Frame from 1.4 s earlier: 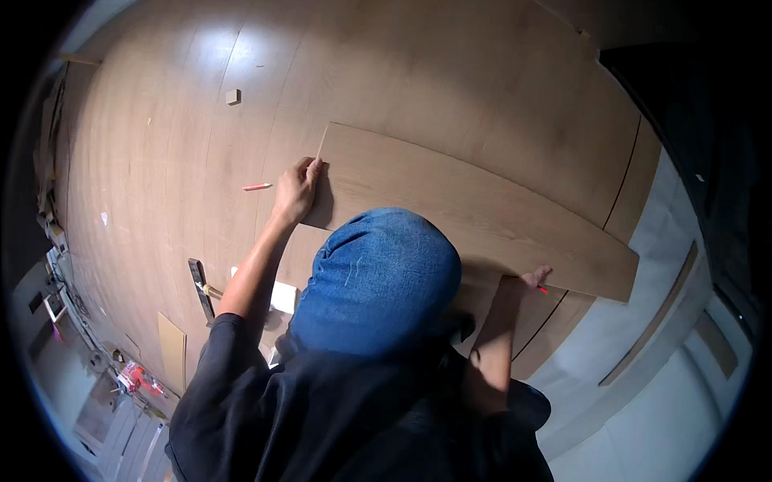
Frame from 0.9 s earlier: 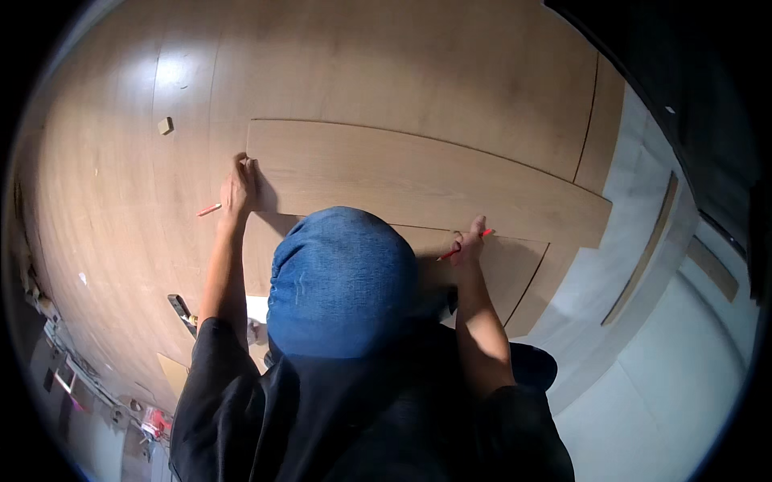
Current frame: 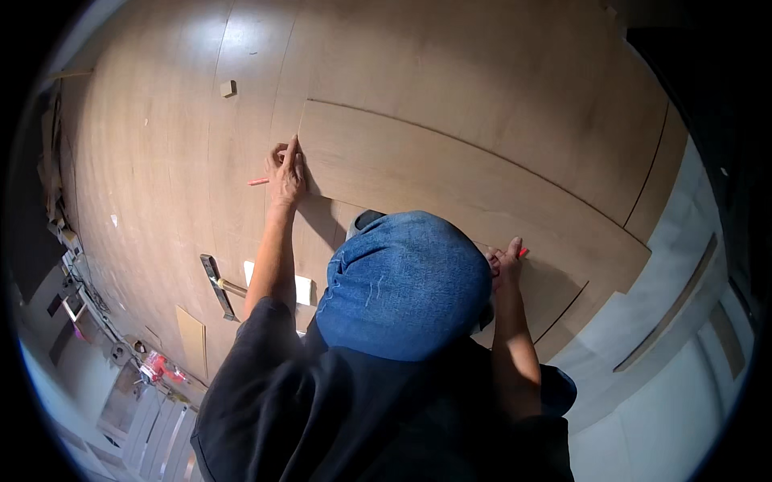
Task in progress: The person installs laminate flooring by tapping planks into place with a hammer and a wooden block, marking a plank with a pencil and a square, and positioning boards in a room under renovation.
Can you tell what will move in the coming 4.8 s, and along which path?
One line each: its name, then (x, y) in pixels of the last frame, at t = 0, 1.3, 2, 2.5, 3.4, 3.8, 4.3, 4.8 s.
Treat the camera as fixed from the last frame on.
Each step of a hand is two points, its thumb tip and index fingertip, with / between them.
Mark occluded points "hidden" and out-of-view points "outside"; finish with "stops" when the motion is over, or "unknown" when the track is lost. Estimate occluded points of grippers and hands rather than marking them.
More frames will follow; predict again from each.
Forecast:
wide light oak laminate plank: (458, 193) (459, 181) (455, 186) (475, 194) (474, 194) (471, 196) (472, 198) (440, 192)
red carpenter pencil: (509, 264) (508, 265) (513, 274) (533, 276) (558, 267) stops
left hand: (298, 157)/(296, 137) (296, 148)/(296, 128) (295, 154)/(295, 135) (290, 155)/(291, 136) (281, 154)/(281, 135) (282, 155)/(280, 136) (279, 161)/(276, 142) (285, 160)/(285, 139)
right hand: (513, 241)/(501, 241) (509, 233)/(503, 235) (523, 243)/(517, 245) (542, 250)/(533, 254) (552, 251)/(564, 256) (552, 255)/(561, 256) stops

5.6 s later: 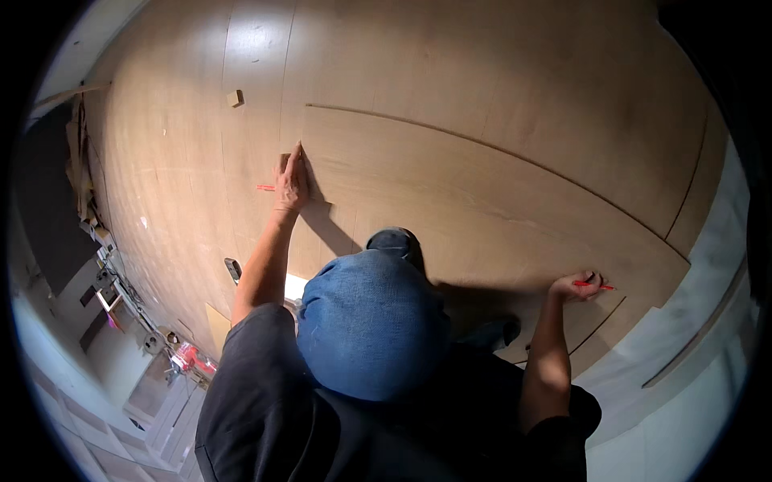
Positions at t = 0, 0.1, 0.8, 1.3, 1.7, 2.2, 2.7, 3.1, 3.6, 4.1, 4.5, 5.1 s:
wide light oak laminate plank: (470, 196) (472, 196) (466, 197) (503, 209) (511, 209) (514, 208) (560, 218) stops
red carpenter pencil: (595, 284) (594, 285) (594, 285) (586, 280) (588, 281) (589, 281) (581, 274) (571, 261) (566, 256) (564, 265) (695, 282) (696, 257)
left hand: (298, 163)/(298, 142) (299, 163)/(299, 142) (297, 166)/(298, 146) (284, 164)/(281, 147) (282, 159)/(281, 142) (281, 159)/(280, 140) (282, 130)/(281, 110) (611, 222)/(628, 217) (615, 238)/(635, 234) (610, 237)/(630, 235) (606, 243)/(628, 239) (608, 241)/(629, 241)
right hand: (592, 273)/(597, 272) (592, 272)/(597, 272) (588, 270)/(595, 269) (582, 267)/(592, 269) (582, 265)/(595, 270) (579, 262)/(596, 269) (572, 258)/(588, 263) (561, 247)/(576, 252) (556, 244)/(568, 247) (553, 255)/(565, 254) (697, 282)/(694, 274) (695, 248)/(688, 250)

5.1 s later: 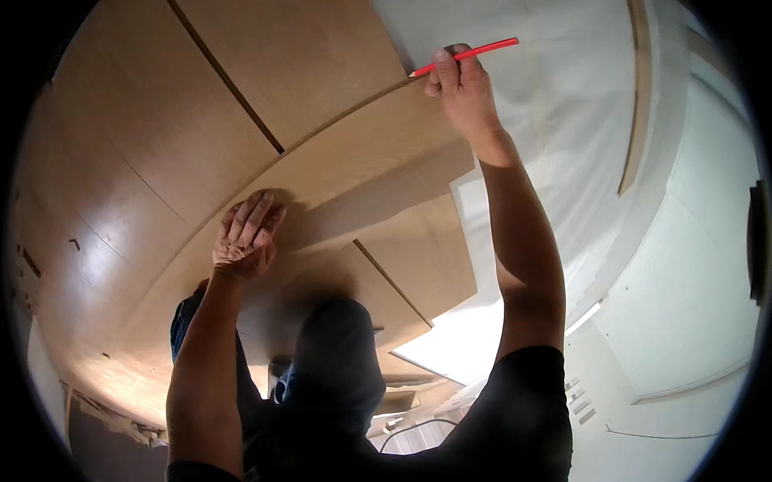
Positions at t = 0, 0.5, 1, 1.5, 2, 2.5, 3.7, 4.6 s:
wide light oak laminate plank: (263, 235) (263, 235) (263, 235) (263, 235) (237, 198) (232, 194) (121, 298) hidden
red carpenter pencil: (464, 55) (460, 52) (460, 53) (530, 120) (364, 349) (351, 331) (384, 341) (654, 430)
left hand: (265, 236)/(282, 209) (262, 235)/(281, 209) (263, 237)/(282, 209) (263, 226)/(282, 201) (199, 245)/(173, 224) (208, 259)/(175, 230) (144, 464)/(115, 448) unknown
right hand: (436, 51)/(437, 63) (432, 51)/(435, 63) (433, 51)/(434, 63) (500, 100)/(490, 99) (356, 348)/(354, 339) (341, 324)/(346, 322) (383, 337)/(382, 327) (672, 422)/(672, 401)

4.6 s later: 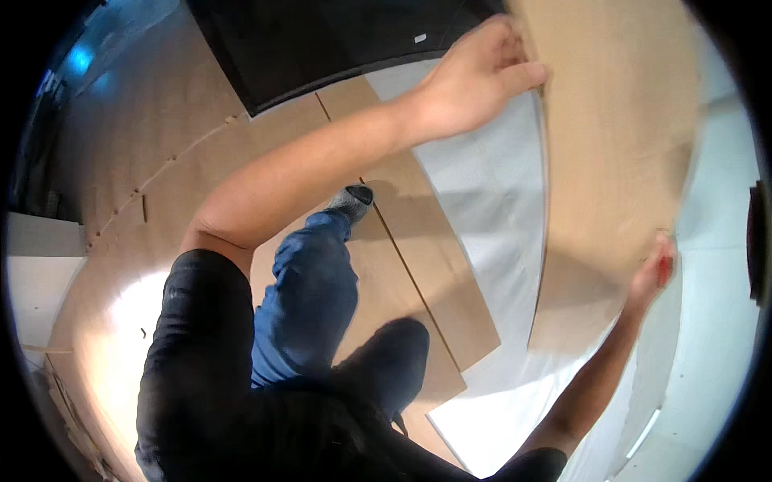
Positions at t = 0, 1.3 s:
wide light oak laminate plank: (615, 151) (433, 158)
red carpenter pencil: (665, 268) (501, 202)
left hand: (546, 71)/(544, 75) (394, 154)/(394, 150)
right hand: (657, 235)/(649, 236) (493, 186)/(496, 201)

